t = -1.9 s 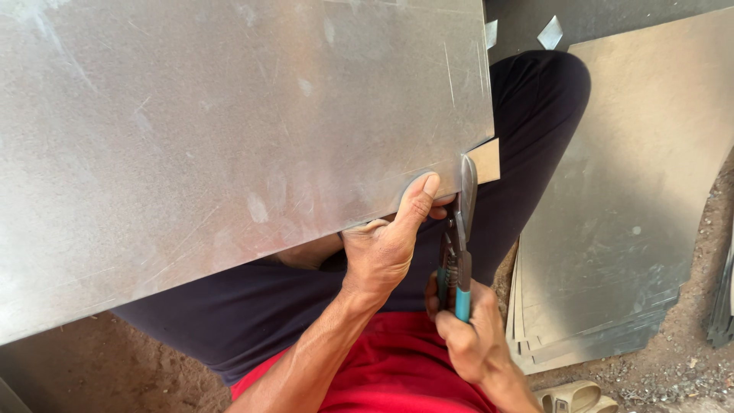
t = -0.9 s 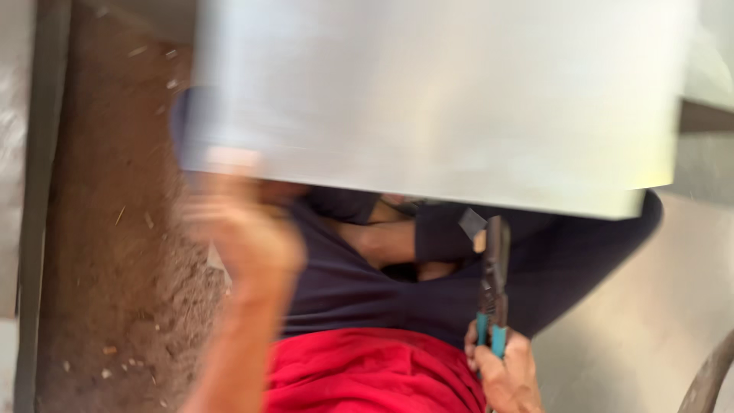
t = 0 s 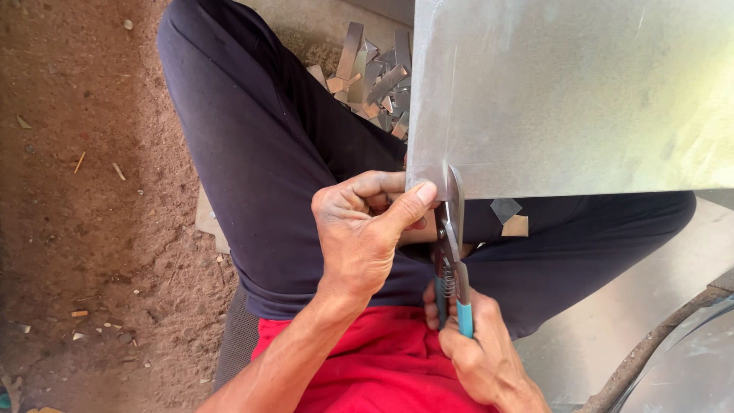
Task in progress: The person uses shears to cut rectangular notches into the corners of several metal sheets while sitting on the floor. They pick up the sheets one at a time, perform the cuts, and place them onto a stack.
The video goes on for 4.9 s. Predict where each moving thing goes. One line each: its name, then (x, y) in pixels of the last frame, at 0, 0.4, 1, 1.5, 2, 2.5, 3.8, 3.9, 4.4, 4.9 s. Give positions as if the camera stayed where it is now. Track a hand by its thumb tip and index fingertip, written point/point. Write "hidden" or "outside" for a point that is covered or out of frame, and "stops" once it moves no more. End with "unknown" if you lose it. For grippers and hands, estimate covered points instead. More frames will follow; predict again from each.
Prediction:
teal-handled metal shears: (452, 255) (447, 249) (538, 304) (555, 286) (555, 286) (526, 291) (451, 243) (453, 240) (458, 260) (546, 295)
metal sheet with white stains: (573, 98) (581, 96) (524, 86) (535, 102) (545, 90) (483, 58) (567, 83) (571, 83) (574, 86) (493, 92)
left hand: (426, 188)/(423, 186) (435, 99)/(418, 140) (612, 235)/(603, 228) (615, 235)/(607, 225) (642, 221)/(619, 204) (455, 161)/(448, 142) (408, 193)/(409, 185) (410, 192)/(410, 184) (394, 121)/(391, 178) (601, 230)/(595, 224)
right hand: (445, 331)/(432, 306) (441, 315)/(439, 315) (501, 356)/(494, 305) (516, 341)/(511, 295) (539, 328)/(535, 323) (509, 334)/(506, 331) (457, 325)/(434, 294) (460, 321)/(442, 300) (482, 331)/(465, 311) (513, 352)/(499, 301)

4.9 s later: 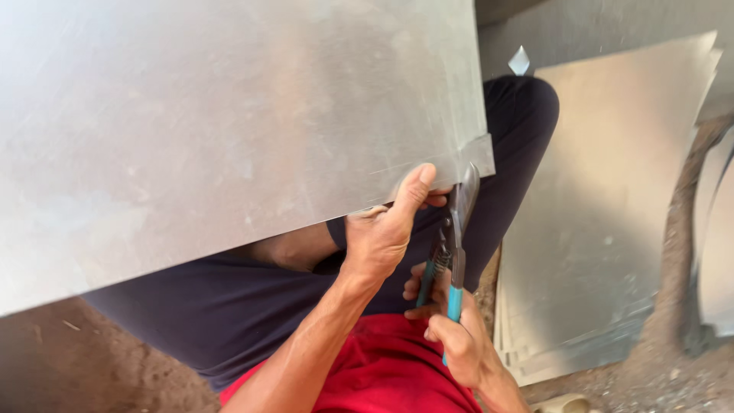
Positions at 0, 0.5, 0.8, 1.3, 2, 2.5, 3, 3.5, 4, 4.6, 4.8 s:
teal-handled metal shears: (453, 250) (460, 235) (463, 237) (461, 232) (368, 275) (369, 258) (380, 254) (480, 273) (467, 231) (448, 252) (447, 302)
metal sheet with white stains: (241, 120) (282, 116) (286, 103) (179, 140) (277, 100) (272, 115) (312, 107) (275, 98) (317, 95) (113, 64) (173, 26)
left hand: (425, 178)/(429, 172) (434, 182)/(437, 175) (432, 163)/(433, 157) (387, 210)/(386, 201) (256, 233)/(262, 223) (265, 232)/(274, 222) (233, 146)/(251, 196) (443, 178)/(444, 174) (458, 171)/(459, 162) (408, 175)/(391, 165) (461, 205)/(436, 175)
right hand: (438, 323)/(417, 277) (449, 312)/(434, 288) (474, 291)/(470, 281) (466, 302)/(463, 297) (388, 360)/(365, 310) (395, 338)/(372, 303) (405, 321)/(402, 319) (459, 336)/(439, 291) (446, 306)/(431, 272) (465, 300)/(470, 274) (435, 307)/(442, 284)

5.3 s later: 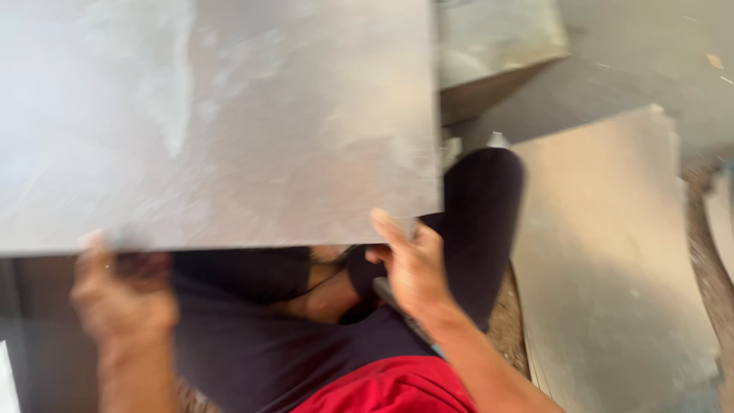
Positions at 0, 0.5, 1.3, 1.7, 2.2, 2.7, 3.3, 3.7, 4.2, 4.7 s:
metal sheet with white stains: (218, 120) (465, 127) (590, 251) (586, 238) (663, 261) outside outside stops
first bunch of notched metal sheets: (608, 264) (608, 264) (608, 264) (699, 213) outside outside hidden hidden hidden hidden
second bunch of notched metal sheets: hidden hidden hidden hidden (574, 164) (574, 164) (641, 255) (642, 254) (626, 269) (620, 273)
left hand: (98, 244)/(116, 241) (353, 205)/(357, 191) (495, 206)/(454, 195) (511, 201)/(486, 194) (600, 244)/(602, 226) (705, 220)/(690, 196) (526, 192)/(511, 190) (547, 175)/(535, 154) (519, 208)/(504, 196) (528, 204)/(505, 179)
right hand: (384, 225)/(379, 227) (585, 312)/(588, 308) (543, 380)/(540, 375) (509, 357)/(490, 355) (563, 335)/(556, 330) (717, 309)/(716, 304) (520, 322)/(498, 316) (517, 327)/(499, 319) (515, 337)/(507, 332) (502, 340)/(490, 335)

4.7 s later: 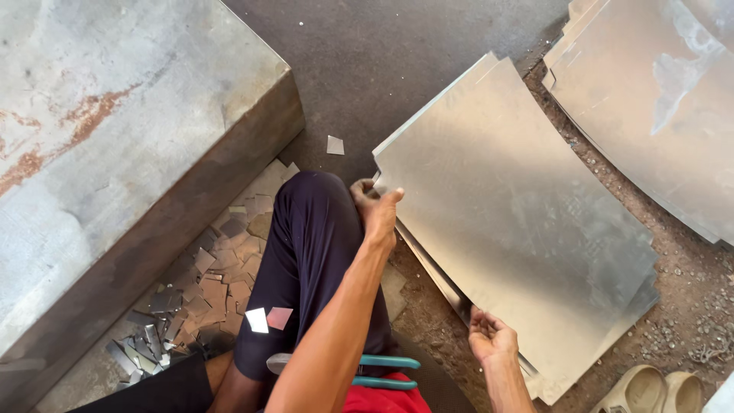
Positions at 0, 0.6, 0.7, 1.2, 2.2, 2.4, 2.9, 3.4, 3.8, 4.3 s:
teal-handled metal shears: (358, 371) (358, 371) (358, 371) (358, 371) (358, 371) (358, 371) (358, 371) (358, 371) (358, 371) (339, 364)
second bunch of notched metal sheets: (516, 218) (555, 214) (583, 180) (715, 86) (715, 86) (715, 86) hidden hidden hidden hidden
third bunch of notched metal sheets: hidden (572, 262) (572, 262) (572, 262) (607, 236) (635, 224) (526, 62) stops
left hand: (401, 190)/(370, 176) (446, 188)/(443, 170) (466, 176)/(461, 161) (504, 114)/(483, 100) (472, 211)/(467, 201) (516, 200)/(507, 180) (511, 208)/(509, 196) outside outside outside
right hand: (488, 312)/(479, 310) (554, 294)/(554, 292) (596, 293)/(597, 296) (631, 219)/(619, 211) (593, 330)/(598, 325) (665, 335)/(668, 326) (572, 224)/(572, 216) (275, 377)/(266, 376) outside outside

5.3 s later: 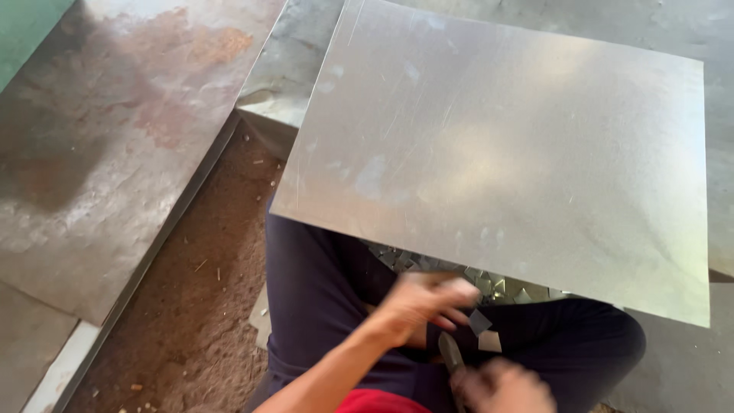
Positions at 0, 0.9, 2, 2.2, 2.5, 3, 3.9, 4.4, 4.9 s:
teal-handled metal shears: (455, 367) outside (464, 358) (461, 355) (465, 358) (463, 351) (507, 403) (510, 412) (502, 407)
plain rectangular metal sheet: (499, 155) (499, 155) (537, 194) (530, 198) (514, 199) (529, 205) (462, 205) (465, 200) (422, 177)
left hand: (459, 282)/(459, 282) (485, 370)/(521, 348) (422, 248)/(429, 250) (422, 248)/(428, 250) (419, 245)/(427, 247) (443, 181)/(425, 214) (546, 315)/(548, 314) (553, 290)/(551, 293) (431, 223)/(430, 226)
right hand: (476, 362)/(493, 371) outside outside/(425, 365) (435, 403)/(425, 352) (443, 394)/(431, 358) (442, 384)/(441, 379) outside/(488, 390) outside outside

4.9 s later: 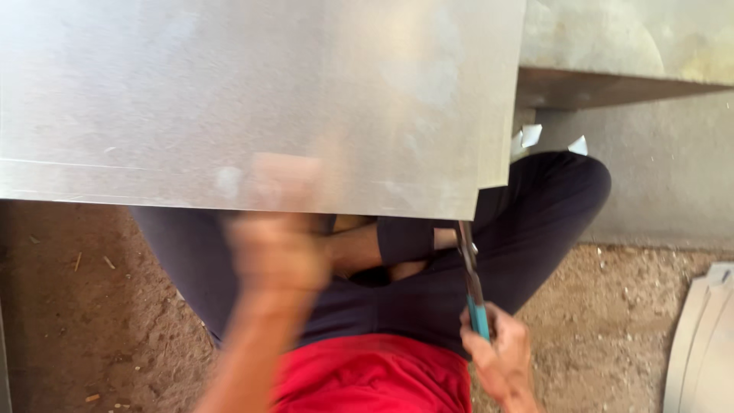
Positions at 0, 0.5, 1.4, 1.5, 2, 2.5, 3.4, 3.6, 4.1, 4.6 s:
teal-handled metal shears: (471, 275) (403, 280) (396, 262) (396, 260) (488, 295) (489, 263) (486, 266) (498, 269) (383, 278) (332, 253)
plain rectangular metal sheet: (258, 106) (414, 85) (384, 91) (399, 89) (326, 98) (352, 108) (300, 84) (267, 85) (369, 69) (308, 82)
left hand: (297, 169)/(303, 168) (300, 220)/(308, 211) (285, 148)/(290, 186) (290, 112)/(298, 162) (468, 197)/(472, 200) (489, 196)/(493, 191) (362, 142)/(353, 147) (1, 144)/(42, 128) (285, 193)/(294, 188) (239, 211)/(247, 201)
right hand: (472, 329)/(469, 324) (413, 362)/(387, 326) (399, 327)/(400, 328) (406, 327)/(407, 328) (454, 361)/(442, 309) (464, 332)/(454, 293) (481, 316)/(478, 312) (473, 325)/(471, 321) (394, 357)/(376, 327) (340, 338)/(325, 290)

